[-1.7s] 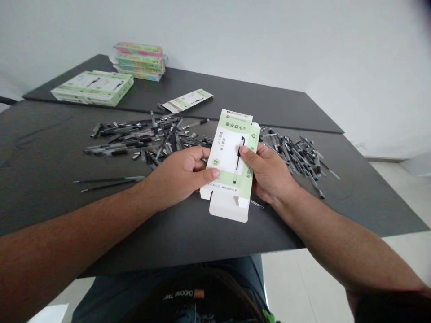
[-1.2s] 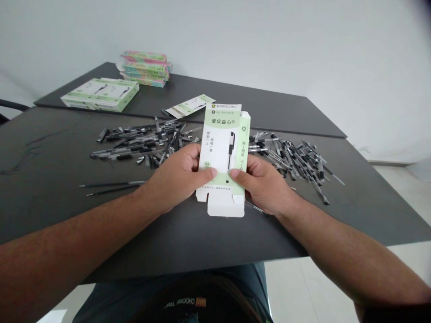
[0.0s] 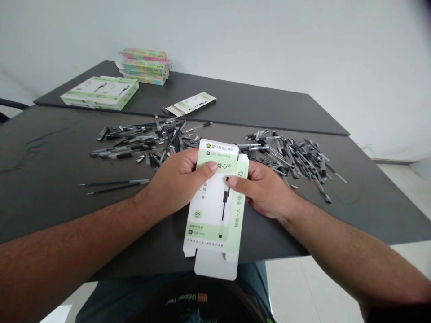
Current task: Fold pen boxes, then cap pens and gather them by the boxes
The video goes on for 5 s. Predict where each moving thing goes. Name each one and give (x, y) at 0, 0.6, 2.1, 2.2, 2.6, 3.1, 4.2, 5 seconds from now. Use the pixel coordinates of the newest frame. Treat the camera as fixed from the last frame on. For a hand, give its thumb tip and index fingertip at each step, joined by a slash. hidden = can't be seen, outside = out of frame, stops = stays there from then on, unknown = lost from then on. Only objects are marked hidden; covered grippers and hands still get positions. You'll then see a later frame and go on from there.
green and white pen box: (217, 203) (232, 157) (232, 175) (232, 174) (230, 161) (222, 147) (194, 150) (193, 149)
left hand: (220, 165)/(221, 167) (230, 177)/(227, 174) (227, 187)/(231, 187) (226, 191)/(231, 191) (223, 176)/(226, 174) (218, 160)/(222, 155) (190, 121)/(205, 134) (189, 122)/(205, 134)
right hand: (223, 183)/(219, 181) (235, 166)/(227, 163) (241, 153)/(237, 150) (244, 148)/(240, 149) (238, 158)/(234, 159) (231, 170)/(220, 170) (233, 184)/(233, 178) (225, 197)/(218, 182)

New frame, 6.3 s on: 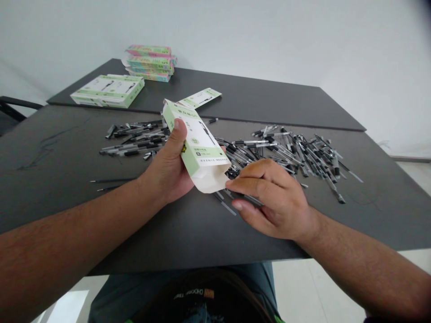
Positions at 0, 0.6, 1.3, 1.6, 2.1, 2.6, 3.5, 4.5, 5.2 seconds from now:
green and white pen box: (197, 144) (199, 144) (201, 144) (202, 145) (202, 145) (202, 144) (202, 143) (205, 145) (208, 151)
left hand: (195, 110)/(207, 120) (192, 113)/(210, 122) (199, 117)/(212, 123) (203, 119)/(214, 127) (208, 122)/(214, 129) (215, 130)/(215, 123) (217, 133)/(210, 118) (220, 133)/(221, 123) (215, 127)/(224, 124)
right hand: (233, 203)/(225, 190) (235, 187)/(235, 186) (234, 184)/(226, 178) (234, 183)/(227, 179) (235, 183)/(230, 183) (229, 194)/(224, 194) (230, 201)/(221, 197) (232, 199)/(224, 196) (226, 199)/(232, 188)

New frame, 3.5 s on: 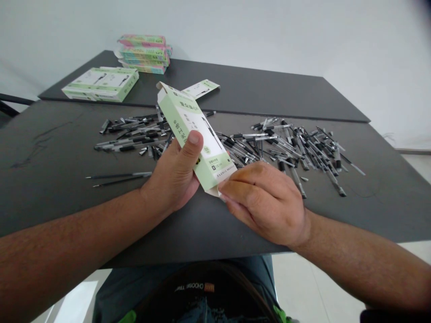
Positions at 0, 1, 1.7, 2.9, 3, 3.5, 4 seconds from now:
green and white pen box: (197, 136) (199, 138) (203, 145) stops
left hand: (210, 124)/(206, 110) (213, 125)/(218, 116) (209, 119)/(220, 116) (204, 120)/(228, 123) (205, 120)/(227, 125) (200, 117)/(227, 122) (201, 117)/(228, 120)
right hand: (227, 196)/(217, 192) (229, 194)/(220, 191) (223, 195)/(228, 183) (230, 192)/(229, 191) (232, 189)/(229, 189) (230, 191)/(229, 186) (230, 192)/(233, 189)

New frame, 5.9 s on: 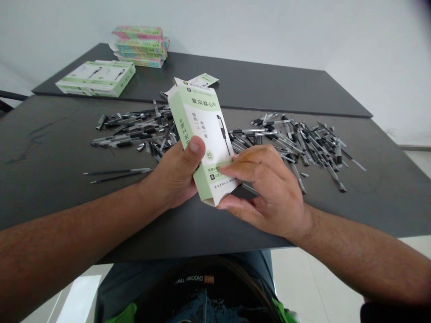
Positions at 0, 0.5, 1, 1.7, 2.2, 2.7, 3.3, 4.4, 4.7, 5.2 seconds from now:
green and white pen box: (205, 140) (205, 139) (206, 117) (225, 117) (226, 124) (226, 120) (225, 120) (227, 121) (225, 114) (217, 127)
left hand: (218, 131)/(232, 120) (220, 130)/(231, 124) (207, 122)/(222, 119) (226, 165)/(227, 133) (224, 160)/(227, 131) (223, 161)/(225, 135) (222, 161)/(225, 134) (224, 161)/(227, 139) (220, 155)/(226, 138) (209, 137)/(193, 92)
right hand: (216, 202)/(219, 175) (217, 197)/(216, 175) (225, 174)/(233, 123) (241, 160)/(244, 114) (234, 166)/(234, 136) (231, 170)/(231, 143) (232, 167)/(232, 143) (227, 171)/(234, 147) (239, 162)/(239, 139) (226, 168)/(236, 117)

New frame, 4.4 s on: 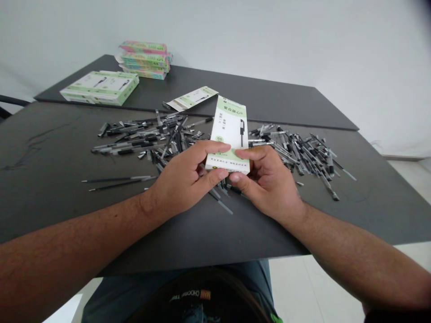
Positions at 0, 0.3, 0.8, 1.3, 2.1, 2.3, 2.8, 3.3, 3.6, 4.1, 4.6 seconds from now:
green and white pen box: (229, 133) (228, 126) (218, 125) (228, 116) (218, 147) (207, 138) (213, 133) (219, 125) (225, 119) (155, 38) (132, 81)
left hand: (225, 170)/(228, 149) (223, 165)/(228, 148) (213, 147)/(197, 106) (225, 162)/(221, 153) (230, 171)/(228, 151) (224, 156)/(221, 144) (222, 158)/(218, 145) (222, 153)/(216, 150) (221, 159)/(218, 158) (160, 96)/(165, 101) (138, 87)/(132, 87)
right hand: (228, 180)/(234, 157) (240, 172)/(240, 150) (227, 177)/(237, 129) (233, 165)/(246, 123) (232, 175)/(218, 185) (240, 157)/(227, 183) (225, 163)/(227, 168) (231, 159)/(230, 165) (233, 156)/(231, 160) (237, 152)/(235, 149) (235, 155)/(233, 150)

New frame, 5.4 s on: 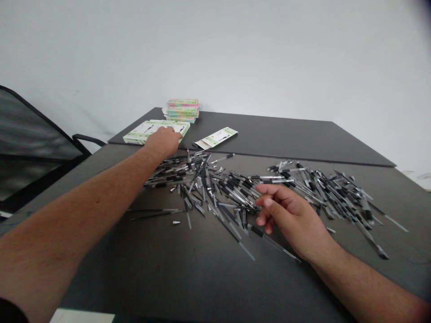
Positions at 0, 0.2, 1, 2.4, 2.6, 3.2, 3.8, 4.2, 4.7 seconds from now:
green and white pen box: (217, 138) (217, 138) (224, 135) (269, 196) (265, 197) (265, 200) (253, 218) (251, 249) (254, 272)
left hand: (178, 143)/(181, 141) (180, 143)/(182, 138) (219, 146)/(213, 128) (245, 202)/(239, 201) (246, 204)/(242, 200) (256, 220)/(249, 205) (251, 212)/(249, 208) (252, 215)/(253, 212) (252, 220)/(252, 222)
right hand: (257, 197)/(254, 190) (256, 199)/(253, 190) (255, 202)/(253, 190) (256, 202)/(255, 202) (254, 202)/(258, 205) (253, 210)/(256, 207) (251, 219)/(255, 220) (257, 209)/(256, 217) (254, 214)/(261, 229)

